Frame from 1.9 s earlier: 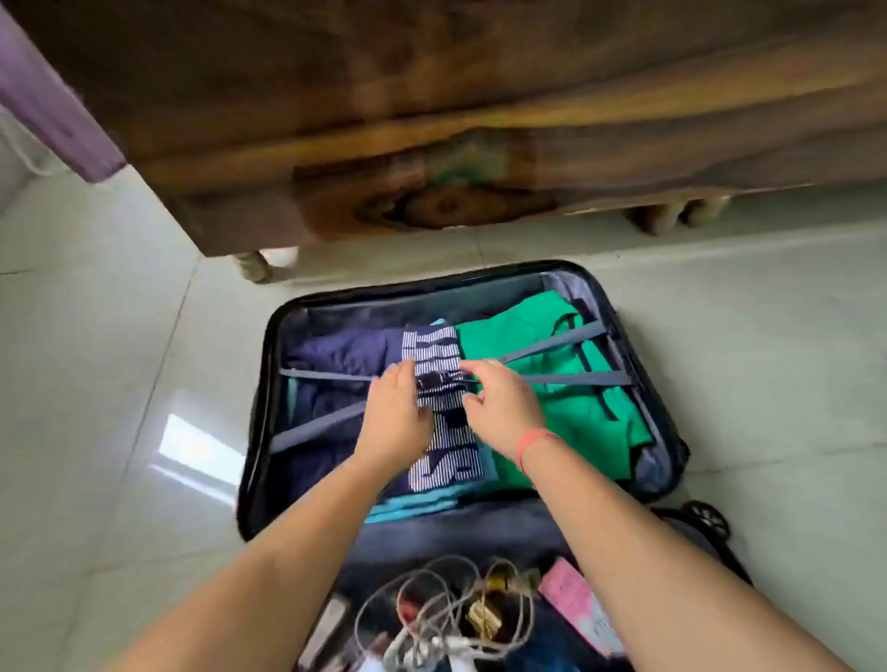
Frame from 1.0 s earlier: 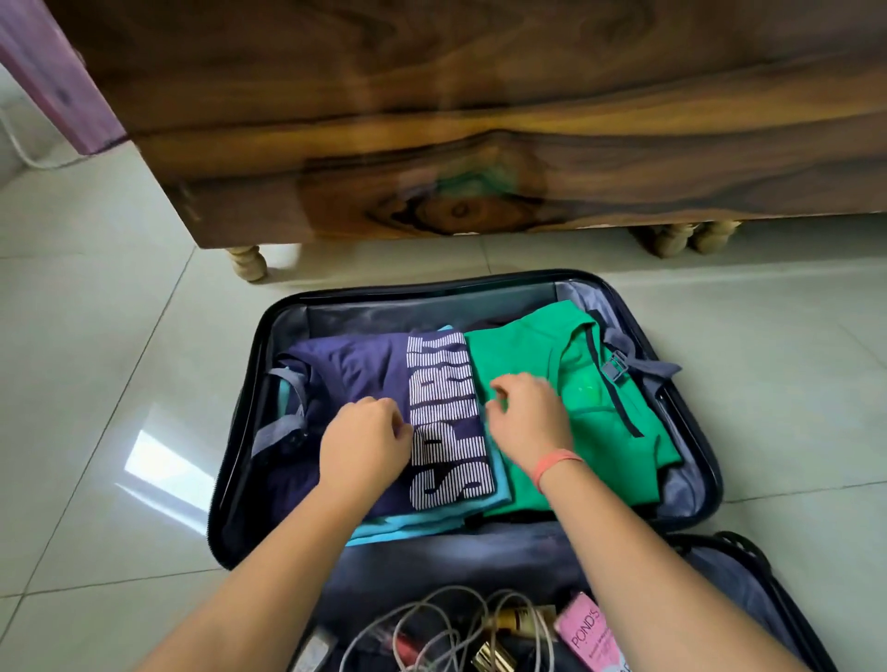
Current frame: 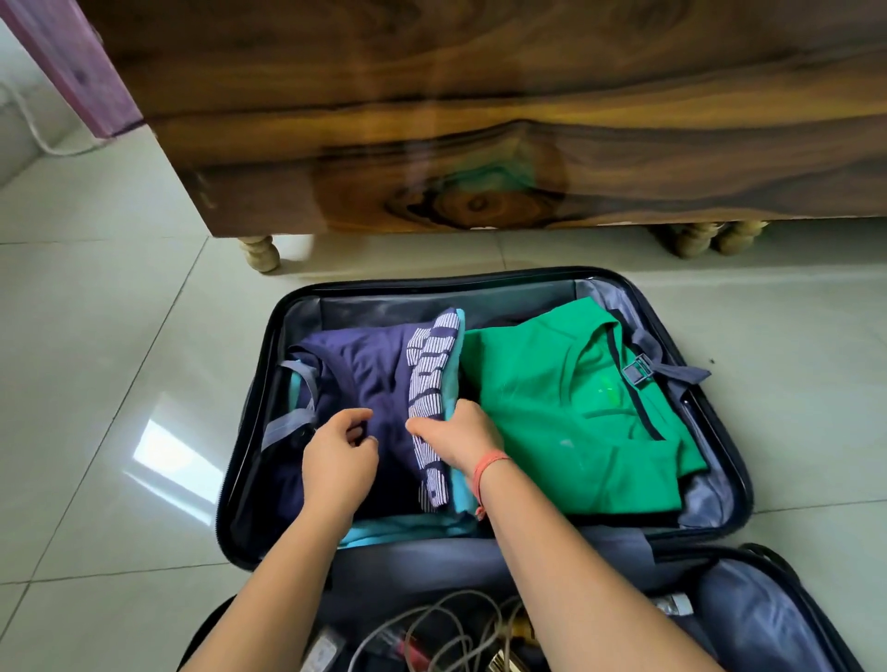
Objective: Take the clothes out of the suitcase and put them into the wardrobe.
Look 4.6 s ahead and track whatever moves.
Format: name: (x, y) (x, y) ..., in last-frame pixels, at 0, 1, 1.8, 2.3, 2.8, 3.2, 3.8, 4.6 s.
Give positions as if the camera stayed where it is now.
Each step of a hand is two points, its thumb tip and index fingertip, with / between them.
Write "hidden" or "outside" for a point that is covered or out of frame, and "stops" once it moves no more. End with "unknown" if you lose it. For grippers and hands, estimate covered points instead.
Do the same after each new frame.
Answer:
navy and teal folded clothes stack: (381, 423) (467, 424) (693, 8) hidden hidden hidden hidden hidden
left hand: (366, 441)/(373, 411) (430, 426)/(406, 433) (437, 115)/(358, 146) unknown
right hand: (405, 418)/(432, 419) (515, 405)/(542, 411) (886, 107)/outside unknown

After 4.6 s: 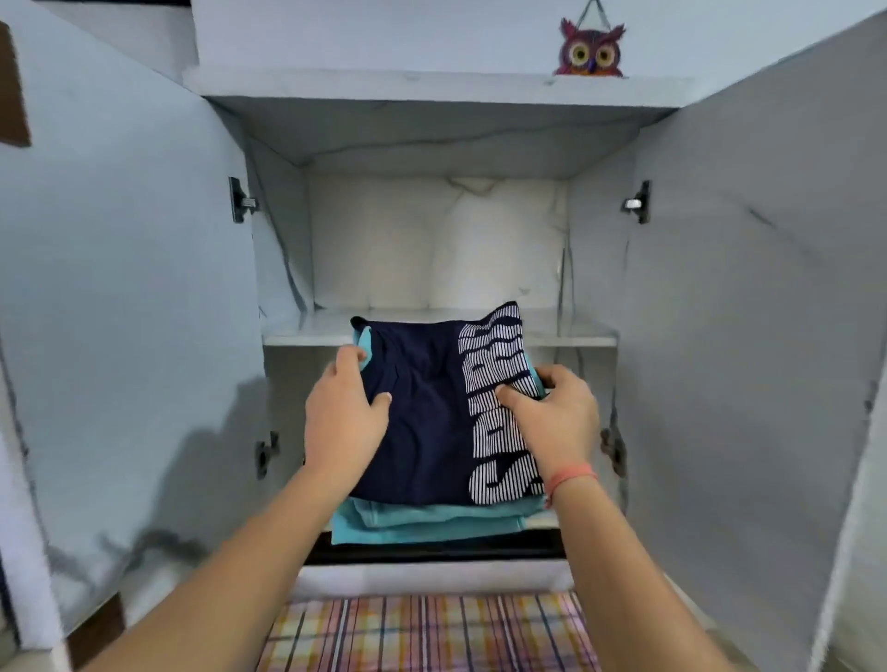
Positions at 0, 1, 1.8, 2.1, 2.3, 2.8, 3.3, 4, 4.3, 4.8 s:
navy and teal folded clothes stack: (441, 418) (371, 297) (342, 294) (338, 293) (336, 293) (330, 290) (339, 274) (339, 274) hidden hidden
left hand: (387, 393)/(366, 358) (366, 287)/(368, 285) (334, 298)/(340, 292) (329, 297)/(334, 288) (327, 299)/(332, 290) (325, 279)/(324, 276) (345, 270)/(352, 266) (101, 576)/(114, 564) unknown
right hand: (502, 387)/(517, 380) (387, 293)/(399, 291) (350, 303)/(358, 291) (341, 302)/(351, 290) (339, 302)/(349, 290) (355, 292)/(360, 278) (391, 271)/(393, 268) (236, 523)/(250, 515) unknown

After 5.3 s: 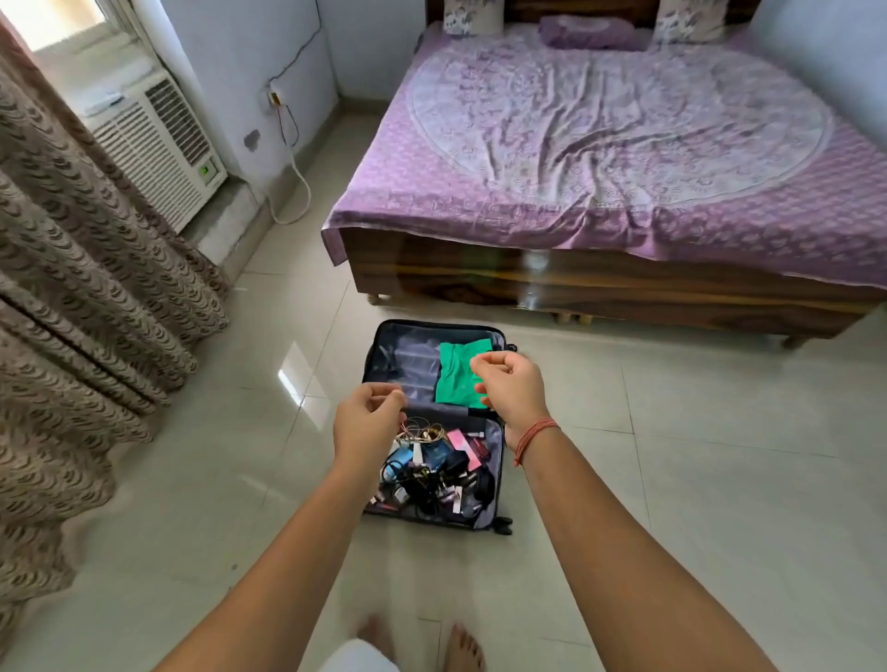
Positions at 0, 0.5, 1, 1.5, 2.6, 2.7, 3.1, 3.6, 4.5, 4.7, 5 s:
green and black folded clothes stack: (463, 373) (463, 373) (463, 373) (450, 372) (437, 369) (434, 362) (431, 324) (473, 249) outside hidden hidden
left hand: (397, 392)/(402, 389) (407, 310)/(411, 309) (433, 374)/(431, 378) (429, 388)/(415, 386) (421, 360)/(417, 355) (419, 352)/(415, 346) (411, 313)/(405, 306) (439, 226)/(434, 216) (807, 648)/(827, 604) outside unknown
right hand: (474, 358)/(477, 361) (458, 305)/(457, 303) (461, 374)/(460, 374) (466, 377)/(467, 377) (459, 363)/(463, 364) (457, 355)/(462, 353) (460, 316)/(467, 311) (519, 238)/(535, 231) outside unknown

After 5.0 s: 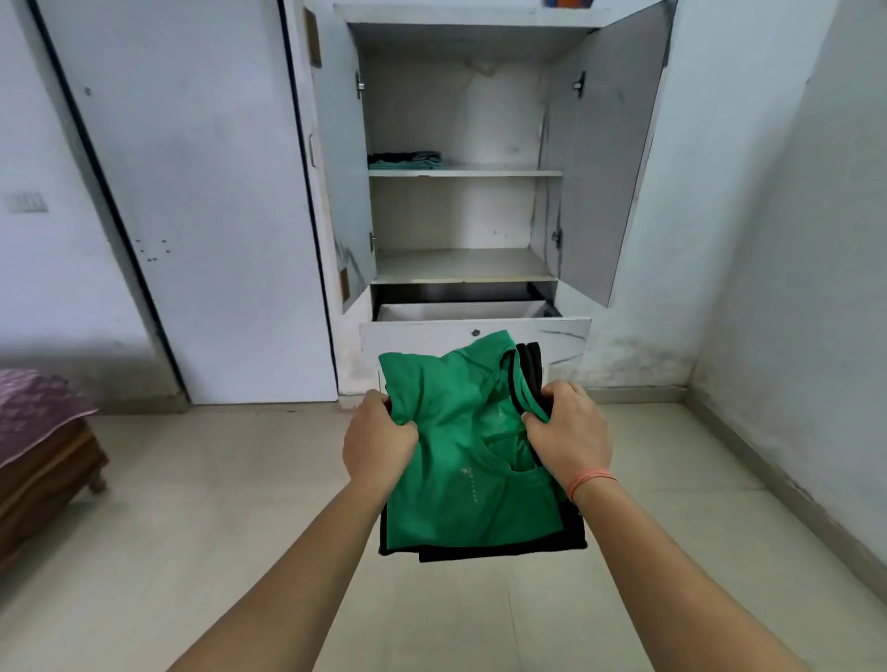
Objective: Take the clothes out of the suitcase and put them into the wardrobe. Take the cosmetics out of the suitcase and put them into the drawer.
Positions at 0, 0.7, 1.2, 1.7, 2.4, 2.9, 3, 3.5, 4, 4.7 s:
green and black folded clothes stack: (474, 450) (501, 220) (510, 138) (510, 155) (520, 151) (523, 146) (527, 145) (542, 143) (542, 143) hidden
left hand: (403, 423)/(394, 410) (466, 201)/(458, 193) (485, 125)/(478, 116) (504, 150)/(497, 153) (518, 147)/(515, 150) (515, 145)/(510, 145) (515, 139)/(514, 137) (484, 141)/(488, 138) (400, 198)/(406, 195) outside
right hand: (527, 410)/(538, 394) (534, 199)/(543, 192) (538, 118)/(543, 114) (513, 150)/(522, 147) (523, 147)/(537, 145) (534, 144)/(540, 142) (535, 139)/(539, 135) (506, 140)/(507, 138) (434, 189)/(436, 186) (15, 548)/(22, 545)

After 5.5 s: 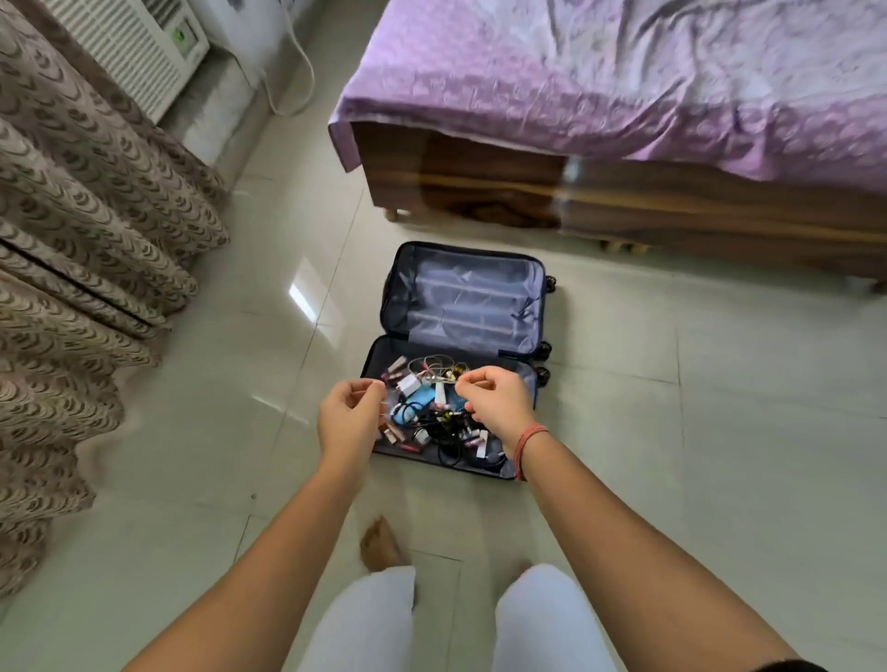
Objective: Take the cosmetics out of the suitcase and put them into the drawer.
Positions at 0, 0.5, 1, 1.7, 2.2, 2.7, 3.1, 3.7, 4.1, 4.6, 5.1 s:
clear plastic cosmetics organizer: (379, 401) (379, 401) (360, 408) (447, 369) (510, 379) (583, 423) (568, 452) stops
left hand: (378, 388)/(381, 389) (343, 415)/(345, 413) (353, 405)/(359, 415) (425, 358)/(444, 361) (494, 383)/(497, 380) (558, 420)/(565, 402) (553, 445)/(556, 443) (554, 445)/(553, 436) (509, 392)/(510, 395) (479, 377)/(478, 378) (470, 382)/(472, 383)
right hand: (456, 384)/(456, 386) (378, 407)/(382, 395) (358, 421)/(369, 397) (445, 376)/(446, 356) (517, 388)/(523, 386) (606, 436)/(598, 432) (594, 461)/(585, 460) (582, 454)/(582, 447) (509, 420)/(509, 418) (480, 414)/(472, 408) (489, 388)/(490, 382)

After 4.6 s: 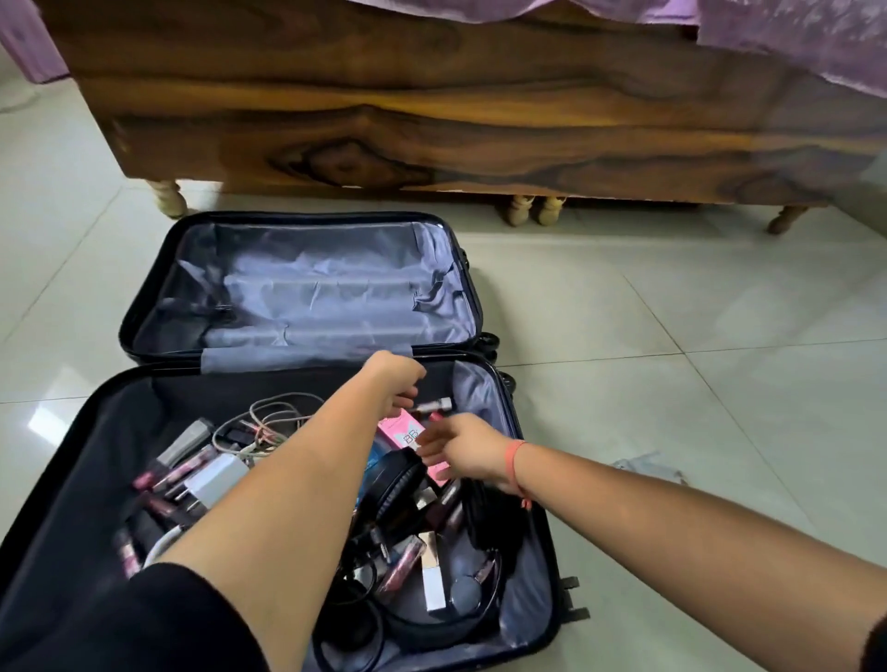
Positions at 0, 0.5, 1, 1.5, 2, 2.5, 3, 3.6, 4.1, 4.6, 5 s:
white lipstick with clear cap: (434, 406) (434, 406) (420, 402) (357, 407) (365, 427) (379, 462) (383, 454) (370, 454) (376, 453) (381, 437) (361, 443)
pale pink lip gloss tube: (452, 521) (452, 521) (452, 521) (452, 521) (452, 521) (452, 521) (449, 496) (447, 469) (405, 421) (405, 417) (381, 448)
left hand: (418, 370)/(416, 374) (399, 392)/(405, 390) (372, 393)/(375, 396) (364, 403)/(368, 400) (373, 427)/(373, 423) (389, 461)/(383, 454) (392, 450)/(388, 442) (376, 450)/(375, 446) (388, 450)/(387, 445) (390, 435)/(395, 433) (392, 460)/(397, 439)
right hand: (442, 454)/(419, 448) (442, 398)/(440, 388) (431, 401)/(433, 397) (385, 396)/(373, 392) (405, 465)/(377, 408) (439, 488)/(452, 475) (449, 488)/(451, 446) (447, 458)/(439, 447) (414, 412)/(406, 397) (405, 414)/(400, 419) (380, 414)/(375, 407)

